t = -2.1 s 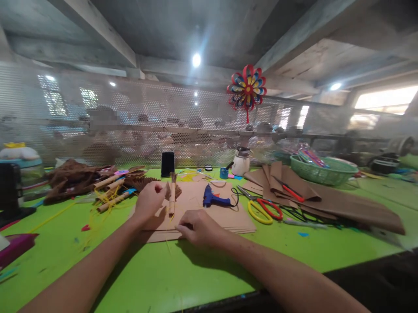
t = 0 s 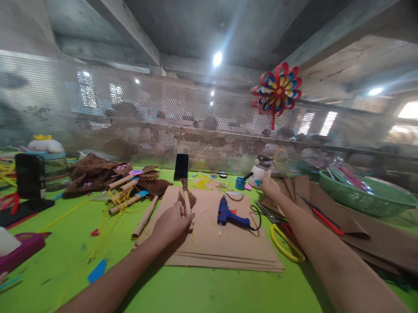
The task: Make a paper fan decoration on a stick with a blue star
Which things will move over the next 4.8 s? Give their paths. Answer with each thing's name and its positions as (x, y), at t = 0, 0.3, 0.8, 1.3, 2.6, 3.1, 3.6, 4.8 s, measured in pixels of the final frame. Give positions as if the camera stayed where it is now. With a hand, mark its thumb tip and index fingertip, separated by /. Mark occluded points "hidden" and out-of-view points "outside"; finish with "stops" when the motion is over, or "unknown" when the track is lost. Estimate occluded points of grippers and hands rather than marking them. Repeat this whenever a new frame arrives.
brown paper fan on a stick: (187, 200) (187, 202) (186, 203) (186, 203) hidden (191, 207) (201, 190) (206, 189)
blue paper star: (258, 183) (248, 172) (211, 218) (215, 218) (225, 213) (223, 217) (221, 212) (205, 211)
left hand: (192, 214)/(183, 217) (193, 198)/(186, 208) (213, 214)/(215, 225) (223, 234)/(221, 230) unknown
right hand: (262, 183)/(262, 183) (255, 178)/(250, 175) (229, 229)/(216, 213) (223, 222)/(226, 229) (231, 209)/(232, 217) (228, 212)/(232, 221) (228, 212)/(228, 212) (211, 210)/(212, 214)

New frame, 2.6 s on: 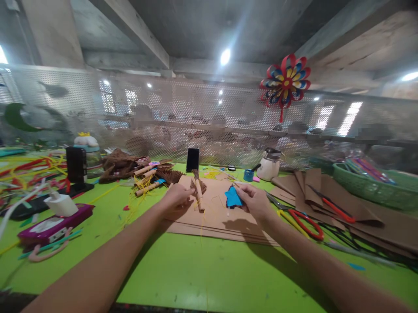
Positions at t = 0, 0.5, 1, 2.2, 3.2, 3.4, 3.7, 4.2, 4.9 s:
brown paper fan on a stick: hidden (201, 189) (209, 172) (213, 165) (203, 160) (202, 160) (198, 161) (206, 166) (212, 167)
blue paper star: (233, 197) (231, 200) (229, 195) (214, 192) (205, 179) (204, 179) (202, 179) (205, 186) (209, 189)
blue hot glue gun: (229, 202) (229, 202) (229, 202) hidden (232, 198) (232, 197) (234, 190) (239, 173) (237, 175)
right hand: (236, 189)/(238, 197) (234, 191)/(238, 199) (233, 190)/(234, 192) (218, 186)/(219, 192) (243, 205)/(241, 204) (244, 207)/(239, 202) unknown

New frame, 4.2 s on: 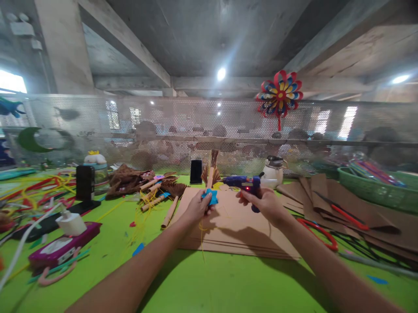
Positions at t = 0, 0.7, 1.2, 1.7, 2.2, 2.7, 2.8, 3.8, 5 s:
right hand: (244, 193)/(240, 196) (242, 194)/(243, 200) (241, 196)/(243, 201) (241, 196)/(240, 197) (241, 197)/(240, 196) (241, 196)/(244, 205) stops

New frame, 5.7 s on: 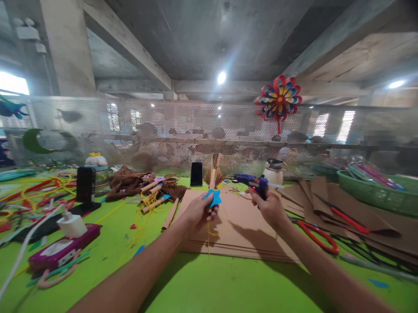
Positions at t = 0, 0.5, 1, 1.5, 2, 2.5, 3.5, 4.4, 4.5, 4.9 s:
brown paper fan on a stick: (213, 181) (211, 178) (216, 176) (224, 178) (225, 179) (227, 180) (234, 181) stops
blue paper star: (214, 198) (214, 194) (217, 197) (226, 200) (228, 194) (230, 191) (231, 192) (230, 194) stops
blue hot glue gun: (253, 183) (241, 192) (236, 203) (235, 207) stops
left hand: (215, 194)/(215, 200) (215, 192)/(215, 196) (220, 194)/(218, 196) (221, 192)/(226, 201) (217, 190)/(228, 204) (221, 193)/(230, 208) (226, 198)/(234, 209) stops
right hand: (251, 191)/(250, 192) (244, 197)/(244, 196) (240, 197)/(238, 197) (231, 199)/(234, 205) (237, 197)/(237, 203) (238, 194)/(238, 200) (239, 194)/(238, 200) (237, 196)/(239, 203) stops

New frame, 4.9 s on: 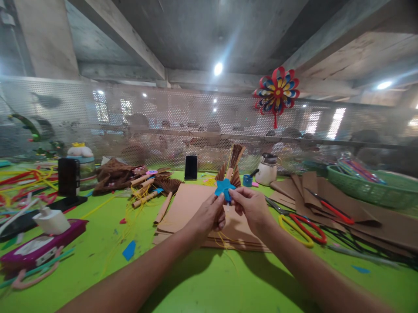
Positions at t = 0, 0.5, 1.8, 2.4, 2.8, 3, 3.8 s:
brown paper fan on a stick: (229, 177) (229, 178) (232, 179) (229, 178) (231, 177) (236, 181) (220, 175)
blue paper star: (224, 190) (225, 190) (228, 190) (224, 189) (225, 190) (230, 193) (218, 184)
left hand: (223, 194)/(227, 205) (224, 194)/(225, 205) (225, 199)/(226, 208) (227, 203)/(219, 205) (228, 205)/(225, 207) (231, 209)/(228, 210) (225, 198)/(223, 201)
right hand: (232, 191)/(233, 200) (229, 192)/(230, 197) (227, 193)/(226, 198) (240, 185)/(232, 196) (243, 181)/(238, 186) (246, 180)/(243, 181) (235, 192)/(233, 184)

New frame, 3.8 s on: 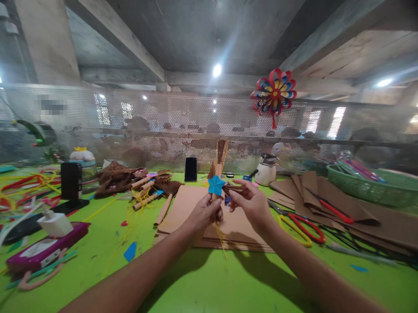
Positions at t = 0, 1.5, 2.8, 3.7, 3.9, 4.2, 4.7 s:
brown paper fan on a stick: (218, 177) (224, 177) (217, 173) (207, 182) (215, 179) (224, 178) (227, 178)
blue paper star: (216, 185) (220, 185) (217, 183) (208, 191) (214, 186) (223, 182) (227, 183)
left hand: (223, 199)/(221, 202) (215, 194)/(221, 200) (204, 188)/(211, 182) (199, 180)/(196, 178) (202, 182)/(199, 180) (212, 188)/(210, 184) (217, 193)/(219, 189)
right hand: (232, 193)/(231, 185) (244, 182)/(239, 187) (213, 208)/(216, 217) (210, 216)/(213, 227) (213, 211)/(215, 222) (216, 206)/(217, 216) (217, 205)/(218, 214)

